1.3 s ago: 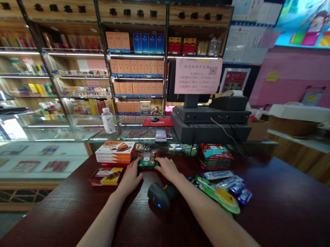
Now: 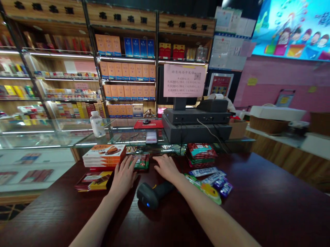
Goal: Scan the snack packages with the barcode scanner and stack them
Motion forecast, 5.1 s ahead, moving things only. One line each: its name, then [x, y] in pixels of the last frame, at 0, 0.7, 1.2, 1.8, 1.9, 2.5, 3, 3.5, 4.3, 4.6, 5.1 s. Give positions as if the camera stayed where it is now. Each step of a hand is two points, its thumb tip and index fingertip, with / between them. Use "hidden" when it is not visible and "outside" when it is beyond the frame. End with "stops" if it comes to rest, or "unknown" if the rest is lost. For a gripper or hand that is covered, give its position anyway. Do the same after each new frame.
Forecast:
red and teal snack packet: [201, 149] [201, 149] [201, 149] [201, 149] [201, 150] [198, 152] [176, 154] [157, 155] [157, 156] [156, 156] [156, 160]
left hand: [134, 171]/[138, 158] [158, 161]/[163, 148] [183, 158]/[187, 147] [189, 157]/[193, 148] [189, 158]/[194, 149] [187, 162]/[196, 159] [164, 167]/[172, 158] unknown
right hand: [156, 166]/[153, 158] [192, 158]/[187, 149] [208, 153]/[205, 147] [209, 151]/[207, 147] [209, 151]/[207, 147] [205, 155]/[203, 148] [184, 160]/[182, 149] [168, 166]/[165, 151] [172, 167]/[165, 153] [172, 166]/[165, 153] [173, 163]/[166, 159]

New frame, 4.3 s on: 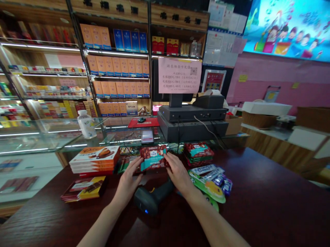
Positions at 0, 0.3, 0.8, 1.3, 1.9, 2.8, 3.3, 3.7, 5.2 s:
red and teal snack packet: [154, 157] [153, 158] [152, 163] [151, 165] [149, 169] [144, 165] [146, 164] [143, 165] [137, 166]
left hand: [140, 174]/[143, 159] [142, 172]/[143, 159] [139, 170]/[141, 163] [138, 169]/[137, 168] [136, 166]/[131, 158] [132, 165]/[134, 156] [140, 174]/[136, 154] [137, 173]/[134, 152] [131, 174]/[132, 156]
right hand: [170, 167]/[162, 153] [171, 166]/[162, 153] [171, 164]/[164, 160] [167, 161]/[167, 164] [163, 163]/[164, 160] [155, 175]/[154, 156] [159, 172]/[155, 154] [158, 173]/[154, 156] [165, 202]/[151, 180]

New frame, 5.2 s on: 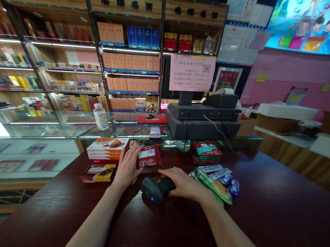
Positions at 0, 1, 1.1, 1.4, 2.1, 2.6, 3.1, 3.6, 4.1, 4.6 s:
red and teal snack packet: [147, 156] [146, 155] [146, 154] [145, 155] [145, 155] [146, 155] [155, 159] [157, 159] stops
black barcode scanner: [157, 189] [165, 167] [166, 167] [167, 166] [163, 181] [162, 188] stops
left hand: [140, 165]/[142, 148] [138, 164]/[140, 147] [138, 164]/[140, 147] [138, 164]/[140, 147] [137, 163]/[139, 147] [138, 163]/[139, 146] [146, 166]/[149, 150] [147, 165]/[143, 146] [148, 165]/[146, 152] [141, 160]/[144, 158]
right hand: [170, 193]/[158, 172] [174, 175]/[168, 162] [175, 175]/[169, 162] [175, 175]/[170, 163] [173, 187]/[164, 170] [172, 197]/[163, 177] [168, 161]/[167, 154] [169, 161]/[167, 161] [171, 160]/[169, 160] [174, 159]/[169, 157]

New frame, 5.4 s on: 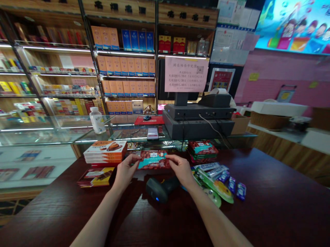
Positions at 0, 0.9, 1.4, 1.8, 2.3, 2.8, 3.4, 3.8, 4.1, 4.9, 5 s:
red and teal snack packet: [154, 160] [152, 155] [144, 152] [141, 154] stops
left hand: [140, 161]/[140, 160] [138, 165]/[144, 152] [139, 168]/[138, 148] [138, 168]/[135, 151] [138, 167]/[134, 153] [127, 167]/[127, 151] [127, 168]/[128, 151] [128, 167]/[133, 151] [134, 164]/[140, 155] [169, 155]/[174, 148] [175, 155]/[180, 145]
right hand: [169, 161]/[164, 157] [161, 175]/[161, 153] [155, 171]/[151, 150] [150, 171]/[148, 152] [149, 167]/[147, 153] [148, 163]/[146, 154] [147, 162]/[146, 154] [151, 161]/[149, 151] [161, 160]/[158, 150] [200, 151]/[196, 142] [204, 150]/[200, 142]

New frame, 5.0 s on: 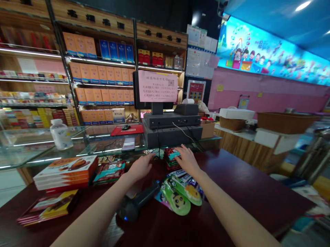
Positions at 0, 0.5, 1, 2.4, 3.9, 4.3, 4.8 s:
red and teal snack packet: [173, 154] [177, 153] [177, 154] [140, 161] [124, 172] stops
left hand: [149, 165]/[155, 154] [163, 162]/[169, 150] [166, 163]/[169, 154] [126, 174]/[133, 159] [110, 179]/[115, 175] [113, 176]/[111, 178] [116, 174]/[114, 170]
right hand: [177, 157]/[174, 149] [185, 155]/[184, 149] [183, 156]/[181, 151] [152, 170]/[149, 155] [144, 171]/[138, 167] [141, 169]/[143, 169] [141, 168]/[144, 160]

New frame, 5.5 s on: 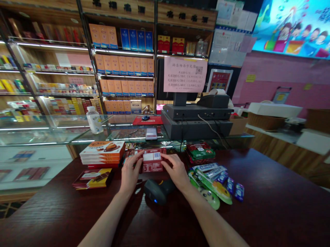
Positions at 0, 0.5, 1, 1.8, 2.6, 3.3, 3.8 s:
red and teal snack packet: [153, 160] [151, 159] [149, 159] [145, 158] [140, 157] [136, 156] [137, 156]
black barcode scanner: [158, 191] [158, 191] [158, 191] [158, 191] [159, 191] [157, 174] [157, 169]
left hand: [141, 159]/[143, 152] [142, 159]/[143, 150] [144, 167]/[140, 147] [138, 168]/[138, 150] unknown
right hand: [163, 162]/[159, 155] [161, 170]/[158, 152] [159, 169]/[154, 153] [160, 170]/[154, 154] [175, 192]/[160, 175] [170, 180]/[161, 166] [168, 176]/[160, 164]

